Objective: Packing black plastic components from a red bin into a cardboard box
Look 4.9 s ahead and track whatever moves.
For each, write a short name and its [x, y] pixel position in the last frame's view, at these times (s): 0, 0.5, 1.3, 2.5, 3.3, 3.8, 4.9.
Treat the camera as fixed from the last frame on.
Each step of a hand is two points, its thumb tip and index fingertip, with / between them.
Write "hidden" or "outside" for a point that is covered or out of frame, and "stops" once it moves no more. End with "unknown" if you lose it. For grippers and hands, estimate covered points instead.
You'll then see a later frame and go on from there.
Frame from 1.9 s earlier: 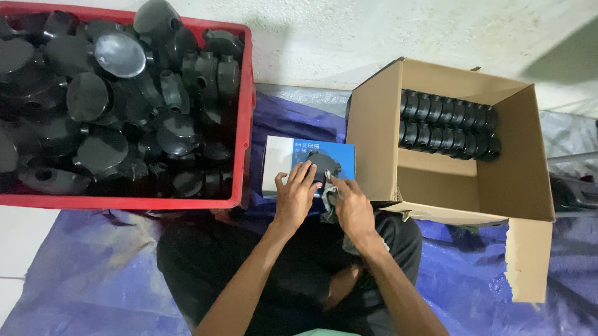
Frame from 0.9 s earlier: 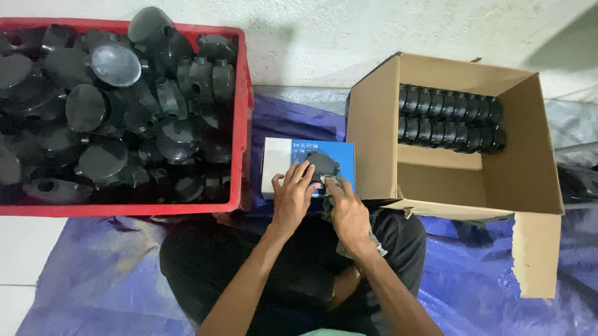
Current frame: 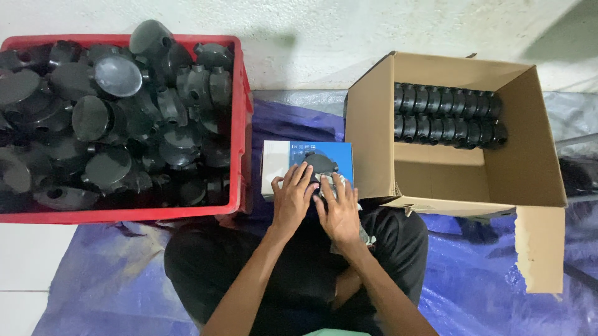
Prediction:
grey patterned cloth rag: [336, 201] [329, 208] [330, 200] [338, 213] [336, 204] stops
right hand: [314, 197]/[321, 177] [331, 201]/[326, 181] [332, 177]/[321, 168] [342, 194]/[335, 180] [340, 180]/[332, 165] [340, 192]/[329, 180] [334, 178]/[321, 172]

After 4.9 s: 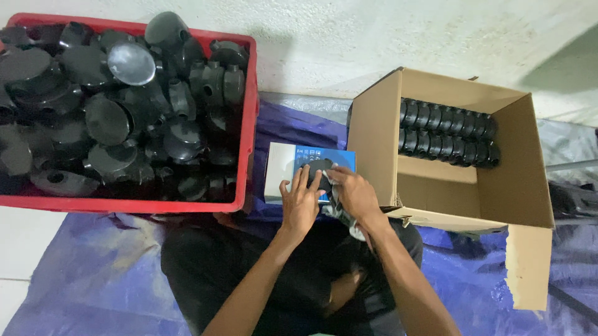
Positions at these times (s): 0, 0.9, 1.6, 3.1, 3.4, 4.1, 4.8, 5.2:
grey patterned cloth rag: [340, 211] [338, 234] [331, 213] [333, 213] [334, 222] [334, 221] [333, 221] [322, 215]
right hand: [340, 184]/[327, 178] [337, 201]/[334, 186] [330, 192]/[320, 178] [332, 209]/[321, 195] [334, 185]/[326, 173] [332, 182]/[325, 170] [335, 186]/[328, 172] [330, 213]/[323, 192]

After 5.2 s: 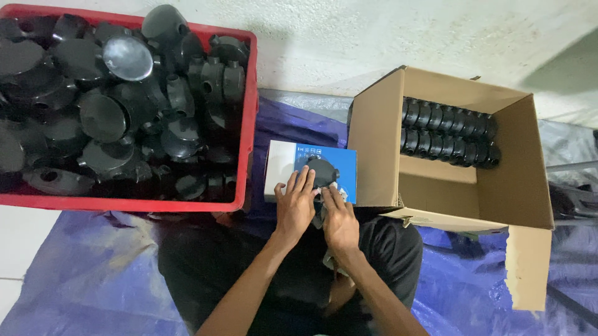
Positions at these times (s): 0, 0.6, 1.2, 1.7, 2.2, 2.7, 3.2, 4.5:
grey patterned cloth rag: [322, 215] [341, 224] [344, 224] [334, 218] [323, 216] stops
left hand: [317, 189]/[313, 171] [318, 191]/[314, 173] [313, 202]/[318, 177] [317, 193]/[313, 173] [315, 192]/[311, 172] [309, 196]/[311, 175] stops
right hand: [331, 213]/[324, 191] [340, 193]/[334, 179] [347, 194]/[337, 184] [334, 192]/[331, 175] [327, 203]/[316, 187] [326, 205]/[317, 192] [325, 209]/[312, 196] [328, 204]/[319, 190]

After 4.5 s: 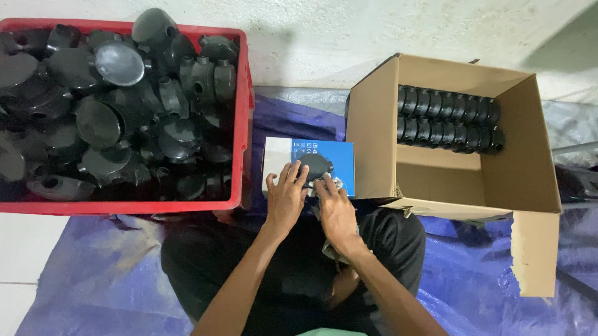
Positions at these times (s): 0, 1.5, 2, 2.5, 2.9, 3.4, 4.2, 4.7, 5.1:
grey patterned cloth rag: [320, 211] [330, 216] [324, 210] [343, 211] [339, 226] [321, 210] [319, 212] [322, 212] [330, 220]
right hand: [324, 198]/[314, 184] [331, 181]/[321, 170] [322, 188]/[313, 178] [334, 173]/[326, 161] [334, 194]/[328, 180] [322, 193]/[320, 177] [327, 208]/[320, 185] [328, 201]/[317, 184] [322, 183]/[316, 167]

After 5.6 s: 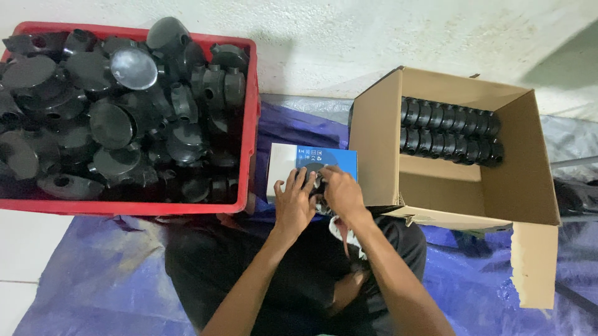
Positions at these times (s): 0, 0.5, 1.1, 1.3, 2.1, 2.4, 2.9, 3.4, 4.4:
grey patterned cloth rag: [336, 224] [339, 234] [328, 218] [325, 218] [332, 227] [330, 231] [335, 224] [331, 223] [328, 228]
right hand: [332, 185]/[319, 173] [340, 193]/[337, 180] [333, 202]/[321, 185] [331, 205]/[322, 183] [336, 188]/[326, 176] [333, 198]/[328, 180] [338, 185]/[331, 173] [331, 185]/[325, 176] [334, 198]/[332, 183]

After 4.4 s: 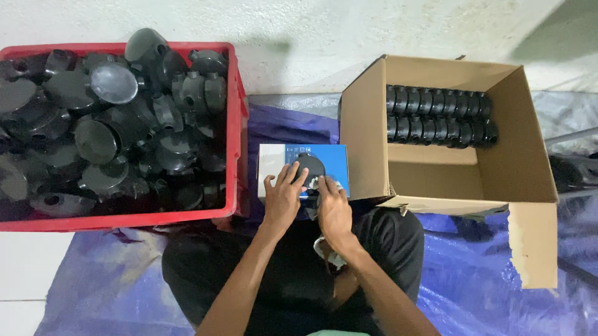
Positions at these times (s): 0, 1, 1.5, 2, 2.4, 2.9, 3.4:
grey patterned cloth rag: [320, 224] [327, 224] [333, 220] [325, 224] [323, 224] [323, 221] [342, 235]
left hand: [302, 186]/[307, 170] [304, 188]/[308, 169] [318, 194]/[316, 170] stops
right hand: [324, 194]/[321, 179] [333, 209]/[326, 190] [339, 202]/[332, 190] [332, 207]/[326, 194] [328, 210]/[327, 191] [329, 208]/[327, 189] [342, 196]/[334, 185]

